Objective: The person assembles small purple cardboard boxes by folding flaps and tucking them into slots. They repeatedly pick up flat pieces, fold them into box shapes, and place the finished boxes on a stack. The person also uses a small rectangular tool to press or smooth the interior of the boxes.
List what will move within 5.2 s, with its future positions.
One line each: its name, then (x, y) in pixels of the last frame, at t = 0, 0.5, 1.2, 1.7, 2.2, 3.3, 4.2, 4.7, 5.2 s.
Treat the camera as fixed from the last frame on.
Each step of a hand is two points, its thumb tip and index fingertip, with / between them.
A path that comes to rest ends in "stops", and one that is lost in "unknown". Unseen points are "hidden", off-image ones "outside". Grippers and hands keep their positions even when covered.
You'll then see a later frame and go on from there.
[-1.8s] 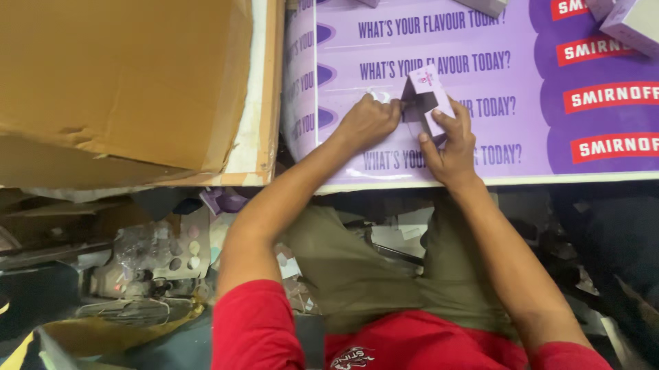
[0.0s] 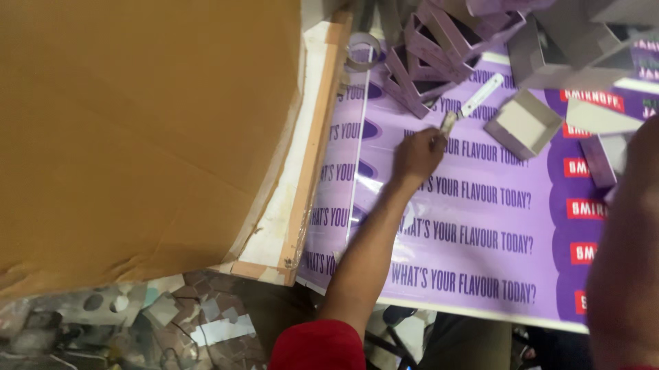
small rectangular pressing tool: (447, 125) (447, 135) (450, 132) (444, 142) (445, 140) (436, 130) (449, 146) (435, 205) (429, 209)
small purple cardboard box: hidden (623, 204) (623, 204) (623, 204) (623, 204) (498, 205) (481, 192) (482, 192) (473, 192)
left hand: (444, 137)/(443, 139) (446, 147)/(439, 150) (449, 144)/(444, 144) (443, 156)/(439, 146) (445, 149)/(438, 152) (436, 138)/(432, 141) (446, 163)/(446, 146) (430, 221)/(424, 211) (408, 226)/(417, 210)

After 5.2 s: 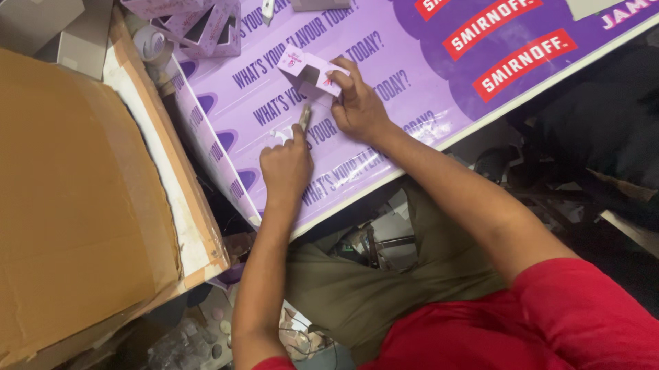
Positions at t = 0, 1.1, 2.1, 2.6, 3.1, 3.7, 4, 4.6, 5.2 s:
small rectangular pressing tool: (305, 117) (336, 123) (301, 102) (342, 123) (285, 93) (327, 114) (321, 116) (261, 106) (315, 120)
small purple cardboard box: (312, 74) (313, 79) (311, 78) (324, 81) (313, 88) (303, 89) (302, 87) (304, 89) (300, 84)
left hand: (300, 145)/(295, 127) (334, 136)/(334, 119) (299, 119)/(295, 102) (334, 141)/(333, 131) (275, 117)/(274, 94) (318, 134)/(313, 112) (319, 129)/(312, 107) (264, 128)/(254, 105) (311, 131)/(305, 111)
right hand: (338, 99)/(333, 69) (343, 97)/(335, 71) (344, 96)/(333, 67) (344, 71)/(345, 42) (320, 123)/(319, 59) (323, 130)/(316, 81) (324, 130)/(317, 83) (323, 130)/(317, 89) (322, 128)/(327, 102)

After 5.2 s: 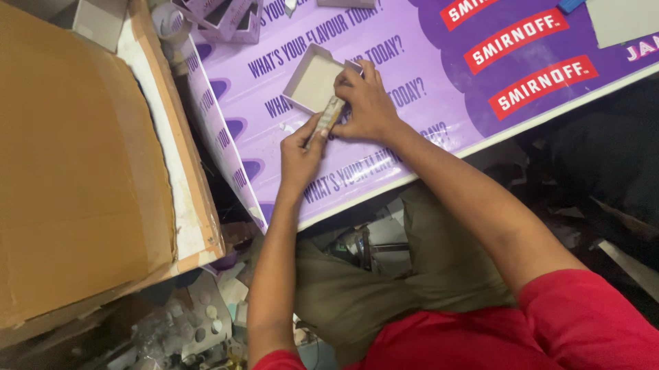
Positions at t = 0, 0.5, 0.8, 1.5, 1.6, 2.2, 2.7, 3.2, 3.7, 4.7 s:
small rectangular pressing tool: (327, 118) (284, 106) (277, 108) (265, 83) (264, 83) (225, 62) (228, 65) (198, 74) (228, 105) (275, 128)
small purple cardboard box: (317, 81) (339, 56) (264, 64) (244, 83) (244, 81) (260, 78) (260, 84) (249, 86) (267, 95) (266, 101)
left hand: (322, 128)/(318, 108) (292, 117)/(276, 101) (285, 118)/(272, 102) (266, 100)/(250, 80) (262, 98)/(249, 77) (231, 84)/(221, 64) (234, 78)/(222, 64) (201, 87)/(189, 74) (229, 123)/(219, 105) (277, 136)/(264, 121)
right hand: (333, 127)/(341, 102) (329, 95)/(333, 89) (284, 64)/(288, 65) (270, 92)/(273, 99) (270, 90)/(268, 96) (273, 74)/(262, 76) (274, 74)/(261, 76) (268, 82)/(259, 81) (280, 112)/(271, 92) (290, 87)/(290, 91)

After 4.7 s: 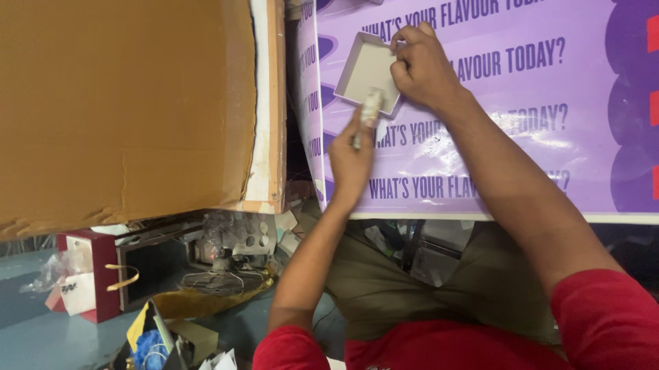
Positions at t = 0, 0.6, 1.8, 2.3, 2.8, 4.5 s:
small rectangular pressing tool: (369, 111) (320, 89) (340, 75) (341, 74) (338, 76) (431, 23)
left hand: (368, 121)/(360, 99) (327, 110)/(308, 93) (344, 106)/(328, 81) (346, 106)/(330, 82) (344, 106)/(327, 84) (432, 44)/(415, 26)
right hand: (402, 65)/(400, 68) (383, 106)/(393, 75) unknown

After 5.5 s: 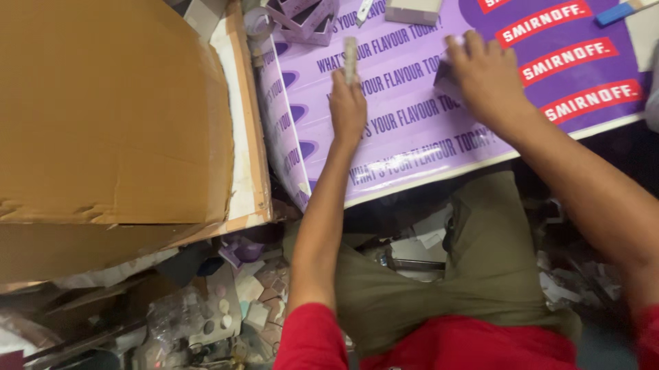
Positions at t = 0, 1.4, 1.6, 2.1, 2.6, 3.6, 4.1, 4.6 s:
small rectangular pressing tool: (350, 62) (435, 116) (425, 97) (437, 117) (433, 141) (417, 127) (416, 153) (426, 151)
small purple cardboard box: (451, 78) (448, 94) (449, 91) (449, 88) (450, 98) (440, 117) stops
left hand: (357, 70)/(352, 70) (420, 122)/(427, 112) (411, 105)/(421, 92) (423, 119)/(429, 111) (422, 156)/(421, 140) (394, 141)/(409, 123) (409, 157)/(402, 164) (421, 154)/(411, 162)
right hand: (467, 76)/(449, 35) (431, 82)/(434, 62) (431, 83)/(433, 63) (433, 80)/(433, 57) (446, 81)/(442, 39) (431, 161)/(449, 142) stops

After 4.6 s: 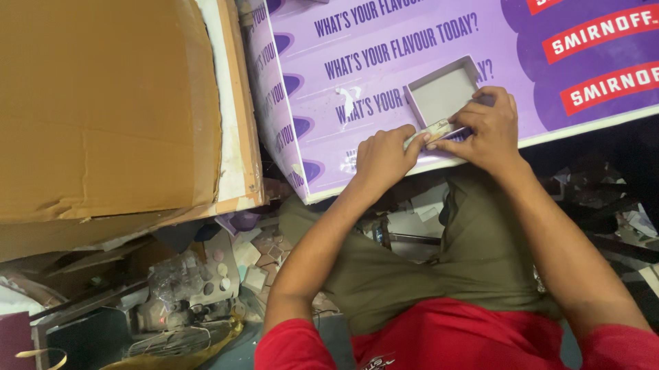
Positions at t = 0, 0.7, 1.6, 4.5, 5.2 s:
small rectangular pressing tool: (431, 133) (378, 58) (384, 82) (336, 83) (337, 82)
small purple cardboard box: (445, 98) (447, 99) (404, 118) hidden hidden
left hand: (425, 137)/(414, 144) (373, 65)/(365, 76) (383, 88)/(365, 98) (333, 89)/(325, 103) (332, 90)/(325, 105)
right hand: (434, 145)/(456, 123) (434, 143)/(461, 131) (427, 133)/(413, 125) unknown

